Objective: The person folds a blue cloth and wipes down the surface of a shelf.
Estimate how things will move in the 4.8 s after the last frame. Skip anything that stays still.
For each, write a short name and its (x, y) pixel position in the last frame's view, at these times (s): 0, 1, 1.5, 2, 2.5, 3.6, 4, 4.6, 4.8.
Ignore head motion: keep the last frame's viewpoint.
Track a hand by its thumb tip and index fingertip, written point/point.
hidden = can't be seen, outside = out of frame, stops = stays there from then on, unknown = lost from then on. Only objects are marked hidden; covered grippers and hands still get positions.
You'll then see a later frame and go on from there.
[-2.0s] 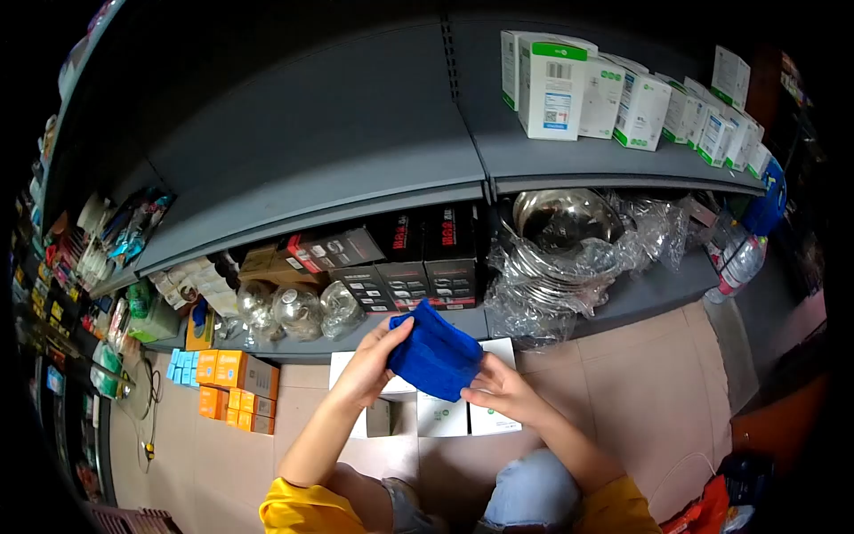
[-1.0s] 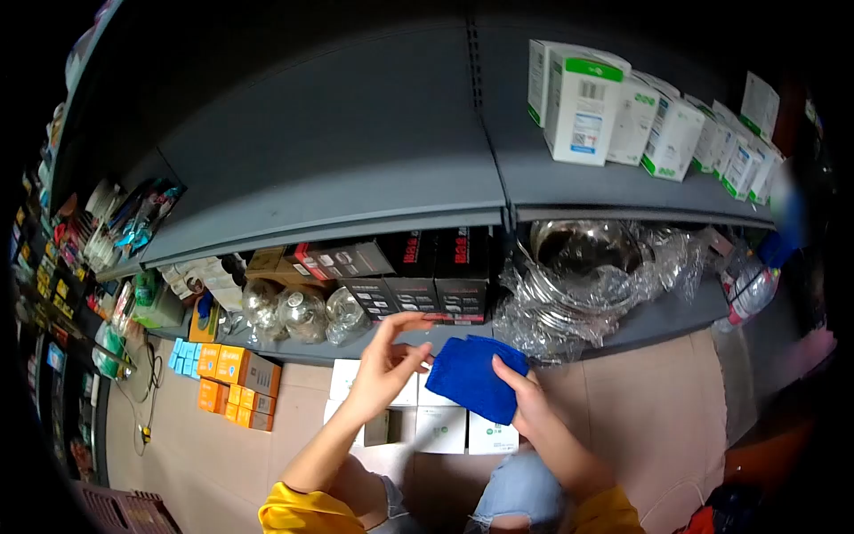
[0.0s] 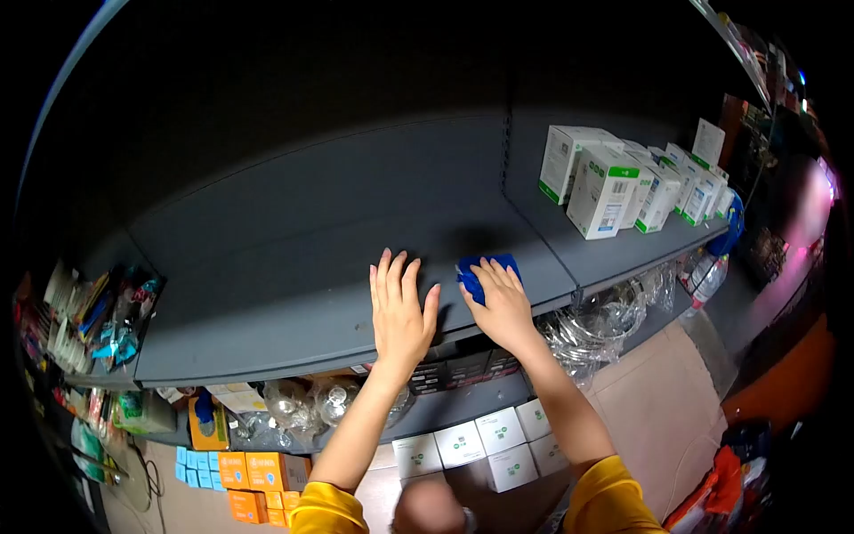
blue cloth: (486, 274) (467, 281) (528, 259) (438, 282) (522, 241) (506, 217) (402, 232) (490, 209) (473, 205)
left hand: (434, 288)/(419, 261) (419, 283)/(409, 258) (425, 287)/(421, 263) (429, 293)/(423, 296) (449, 303)/(434, 325) (444, 300)/(433, 320) stops
right hand: (467, 290)/(479, 263) (469, 314)/(467, 277) (513, 281)/(520, 256) (440, 310)/(431, 278) (500, 255)/(507, 234) (493, 231)/(500, 213) (387, 247)/(391, 232) (486, 224)/(486, 205) (453, 224)/(463, 206)

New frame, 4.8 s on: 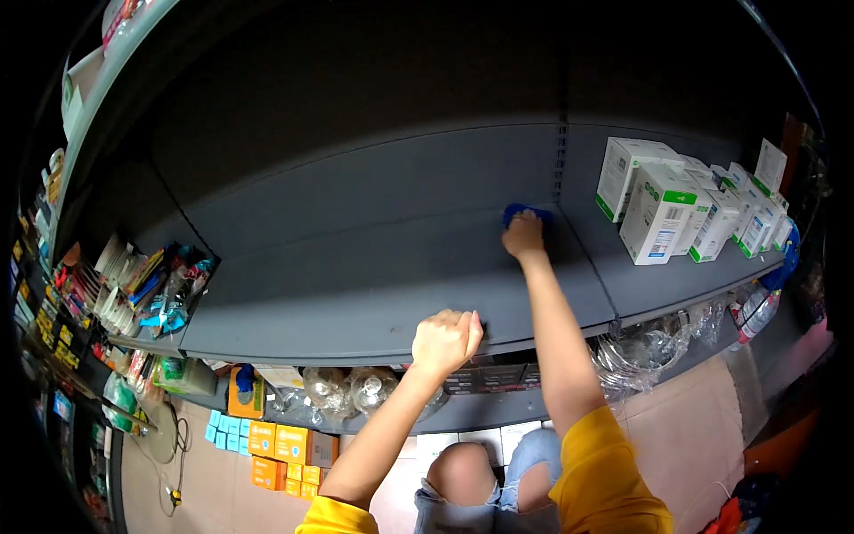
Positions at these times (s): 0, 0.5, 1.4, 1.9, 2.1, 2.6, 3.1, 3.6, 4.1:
blue cloth: (526, 215) (445, 222) (553, 212) (570, 275) (547, 291) (505, 306) (559, 298) (518, 296) (375, 317)
left hand: (474, 315)/(463, 332) (474, 316)/(463, 333) (475, 315)/(461, 332) (475, 313)/(464, 329) (474, 312)/(462, 328) (470, 314)/(460, 328) (469, 313)/(459, 331) (378, 344)/(378, 352) (311, 360)/(310, 365)
right hand: (504, 232)/(516, 214) (442, 241)/(437, 222) (551, 230)/(553, 212) (568, 299)/(573, 269) (541, 323)/(543, 286) (510, 343)/(507, 307) (556, 331)/(562, 293) (502, 309)/(516, 292) (357, 328)/(377, 313)

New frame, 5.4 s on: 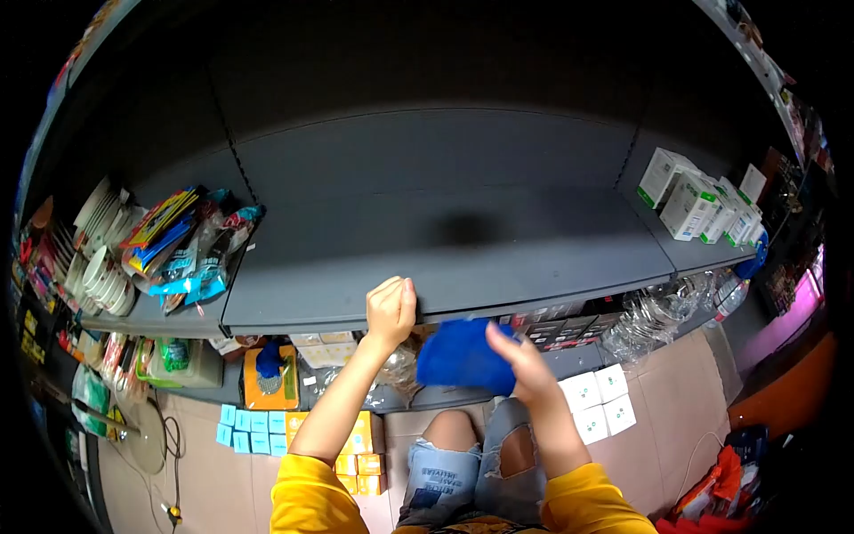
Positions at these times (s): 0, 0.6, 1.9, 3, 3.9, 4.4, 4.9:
blue cloth: (464, 355) (405, 420) (566, 253) (541, 271) (570, 265) (582, 262) (558, 273)
left hand: (407, 282)/(404, 301) (412, 284)/(405, 304) (479, 290)/(473, 291) stops
right hand: (490, 326)/(467, 329) (401, 403)/(407, 402) (563, 269)/(576, 251) (527, 298)/(538, 272) (561, 290)/(568, 265) (578, 283)/(584, 263) (565, 301)/(561, 274)

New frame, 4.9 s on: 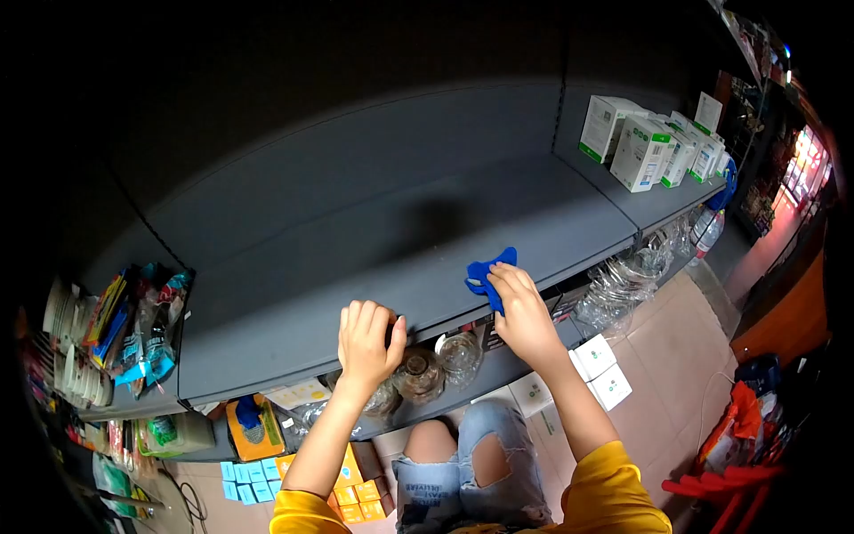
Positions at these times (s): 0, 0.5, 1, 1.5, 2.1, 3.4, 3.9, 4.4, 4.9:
blue cloth: (490, 274) (492, 280) (486, 274) (496, 230) (362, 276) (386, 289) (493, 233) (426, 204) (382, 234)
left hand: (397, 319)/(390, 322) (397, 322)/(389, 323) (402, 323)/(392, 325) (402, 330)/(390, 338) (393, 342)/(381, 349) (379, 319)/(377, 337) (426, 322)/(410, 294) (437, 327)/(423, 290) (436, 325)/(422, 289)
right hand: (505, 304)/(493, 274) (509, 314)/(498, 284) (496, 307)/(490, 275) (498, 244)/(499, 225) (368, 301)/(355, 273) (401, 317)/(385, 289) (500, 248)/(489, 222) (412, 226)/(419, 205) (388, 255)/(380, 233)

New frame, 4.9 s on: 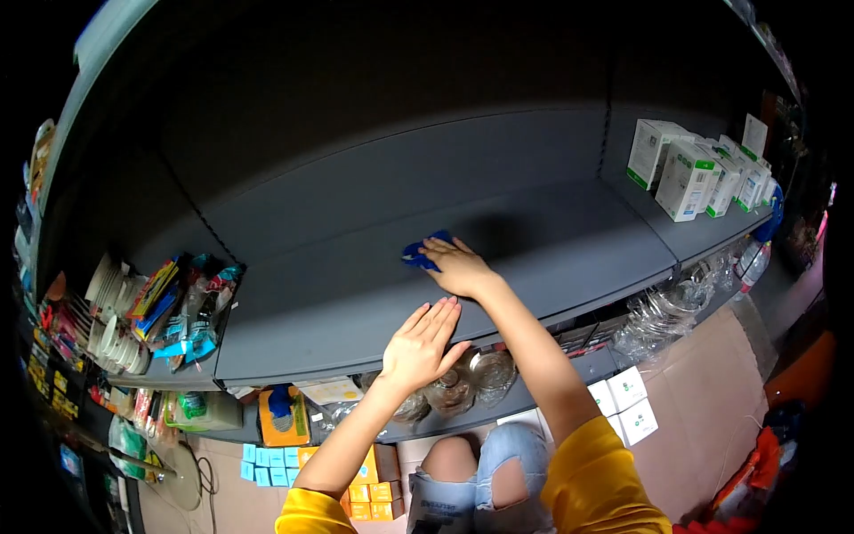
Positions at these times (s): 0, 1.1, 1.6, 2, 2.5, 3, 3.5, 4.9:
blue cloth: (426, 250) (441, 239) (540, 195) (477, 202) (399, 228) (492, 200) (495, 198) (498, 270)
right hand: (429, 270)/(424, 249) (444, 257)/(438, 237) (533, 211)/(537, 196) (465, 215)/(478, 199) (403, 243)/(397, 225) (500, 217)/(494, 199) (483, 215)/(489, 200) (503, 290)/(501, 261)

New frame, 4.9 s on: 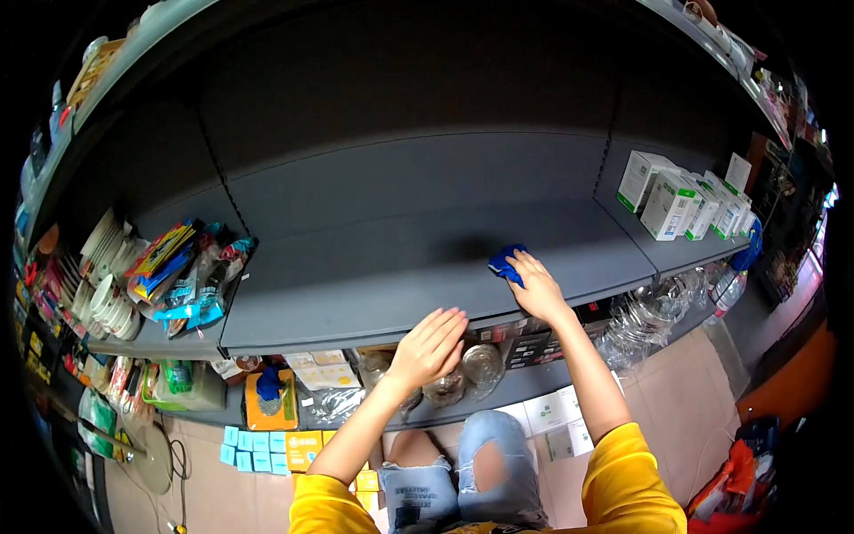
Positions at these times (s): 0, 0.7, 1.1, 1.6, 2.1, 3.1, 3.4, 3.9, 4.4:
blue cloth: (507, 263) (463, 277) (358, 301) (374, 297) (383, 293) (373, 311) (301, 324) (356, 318) (302, 316)
left hand: (457, 341)/(463, 320) (391, 343)/(369, 302) (357, 357)/(319, 313) (323, 361)/(294, 327) (314, 376)/(283, 345) (281, 362)/(284, 334) (274, 360)/(276, 333) (279, 361)/(279, 335) (291, 354)/(305, 335)
right hand: (510, 280)/(510, 256) (456, 292)/(468, 270) (351, 327)/(359, 296) (373, 314)/(379, 291) (370, 320)/(383, 287) (365, 344)/(372, 307) (302, 355)/(303, 323) (359, 348)/(362, 315) (307, 356)/(305, 327)

